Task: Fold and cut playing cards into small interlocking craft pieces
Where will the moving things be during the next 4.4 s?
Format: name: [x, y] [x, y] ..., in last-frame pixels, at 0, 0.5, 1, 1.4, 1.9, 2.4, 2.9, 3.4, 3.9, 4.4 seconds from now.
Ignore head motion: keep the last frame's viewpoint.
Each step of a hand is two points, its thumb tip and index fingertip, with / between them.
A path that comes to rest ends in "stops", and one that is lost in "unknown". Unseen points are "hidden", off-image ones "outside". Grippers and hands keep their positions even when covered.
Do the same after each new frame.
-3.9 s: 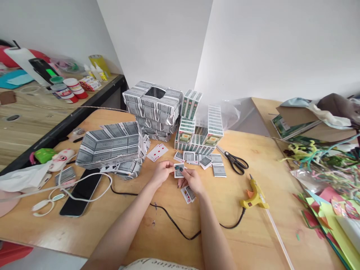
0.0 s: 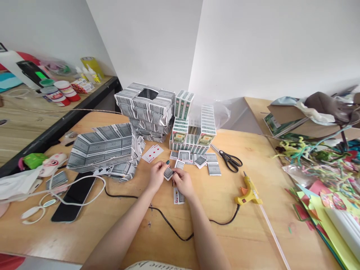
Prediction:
folded grey-backed playing card: [168, 174] [168, 174] [179, 164] [178, 166] [178, 166] hidden hidden hidden hidden hidden
grey-backed playing card with red pips: [152, 153] [152, 153] [152, 153] [151, 153] [170, 161] [179, 167] [178, 170] stops
left hand: [168, 164]/[167, 169] [168, 166]/[166, 171] [154, 166]/[157, 163] [155, 162]/[158, 157] [165, 165]/[167, 160] [174, 176]/[177, 169] [176, 171]/[177, 168] [175, 170]/[176, 164] [174, 168]/[175, 165] [174, 166]/[174, 163]
right hand: [174, 175]/[170, 175] [176, 172]/[176, 177] [187, 165]/[188, 164] [188, 166]/[187, 165] [173, 175]/[178, 160] [175, 177]/[177, 161] [174, 175]/[175, 171] [176, 172]/[177, 167] [178, 170]/[177, 167] [178, 166]/[178, 169]

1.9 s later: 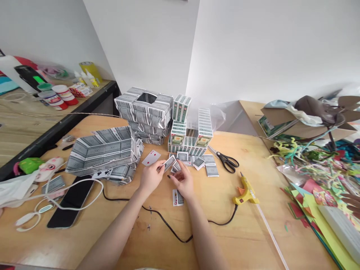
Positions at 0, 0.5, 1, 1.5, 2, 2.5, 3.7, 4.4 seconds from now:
grey-backed playing card with red pips: [169, 163] [178, 169] [177, 172] [176, 171] stops
left hand: [164, 167]/[166, 162] [173, 178]/[176, 170] [175, 173]/[176, 170] [174, 172]/[175, 166] [173, 170]/[174, 167] stops
right hand: [172, 177]/[176, 162] [173, 179]/[176, 163] [173, 177]/[174, 173] [175, 174]/[175, 168] [177, 172]/[176, 169] [177, 168]/[176, 171] [177, 168]/[178, 173] [176, 170]/[177, 176]

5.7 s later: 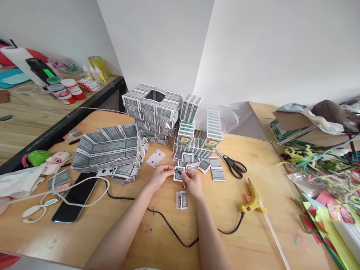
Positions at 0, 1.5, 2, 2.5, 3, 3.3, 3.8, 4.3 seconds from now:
left hand: [176, 172]/[177, 171] [177, 172]/[177, 171] [177, 172]/[177, 172] [178, 171]/[178, 172] [179, 175]/[179, 180] stops

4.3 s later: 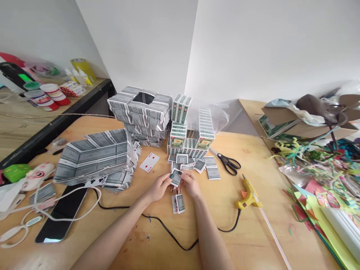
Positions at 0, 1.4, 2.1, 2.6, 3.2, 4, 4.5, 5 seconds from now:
grey-backed playing card with red pips: [176, 178] [173, 176] [173, 173] [173, 173] [171, 171] stops
left hand: [173, 177]/[175, 185] [171, 176]/[172, 183] [170, 175]/[171, 183] [169, 174]/[170, 182] [167, 172]/[168, 180] [171, 176]/[171, 175] [168, 173]/[167, 178] [169, 173]/[167, 181]
right hand: [180, 173]/[177, 181] [178, 169]/[174, 181] [177, 170]/[173, 184] [177, 171]/[172, 185] [173, 172]/[171, 182] [175, 177]/[173, 167] [171, 174]/[171, 174] [171, 174]/[171, 179]

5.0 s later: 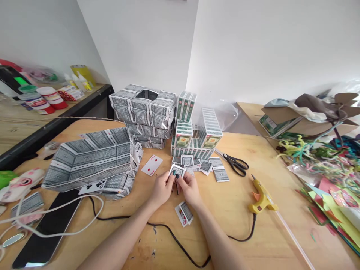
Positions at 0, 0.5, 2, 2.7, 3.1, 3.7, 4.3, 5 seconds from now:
grey-backed playing card with red pips: [177, 172] [177, 172] [175, 171] [176, 170] [176, 170] [196, 177] stops
grey-backed playing card with red pips: [152, 165] [152, 165] [152, 165] [152, 165] [152, 165] [161, 164] [166, 163] [176, 175]
left hand: [175, 174]/[172, 184] [175, 175]/[172, 186] [173, 173]/[169, 184] [174, 175]/[170, 187] [172, 174]/[169, 187] [163, 173]/[161, 161] [162, 170]/[164, 166] [175, 180]/[175, 168]
right hand: [177, 175]/[178, 181] [177, 177]/[177, 187] [177, 177]/[177, 182] [181, 173]/[182, 182] [182, 173]/[181, 182] [187, 169]/[184, 177] [174, 179]/[176, 168] [172, 181]/[179, 164]

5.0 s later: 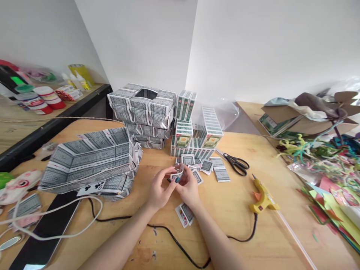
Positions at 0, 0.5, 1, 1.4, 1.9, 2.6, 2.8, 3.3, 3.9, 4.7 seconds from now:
left hand: [175, 181]/[175, 168] [176, 180]/[178, 170] [174, 174]/[174, 167] [175, 174]/[176, 169] [174, 174]/[176, 167] [174, 173]/[176, 166] [174, 173]/[176, 166] [174, 173]/[176, 164] [174, 173]/[176, 165] [179, 177]/[181, 172]
right hand: [172, 181]/[179, 164] [171, 184]/[170, 178] [172, 180]/[171, 179] [173, 179]/[173, 181] [174, 178]/[171, 178] [174, 179]/[171, 178] [174, 179]/[171, 178] [174, 179]/[172, 178] [174, 179]/[173, 179] [169, 185]/[168, 185]

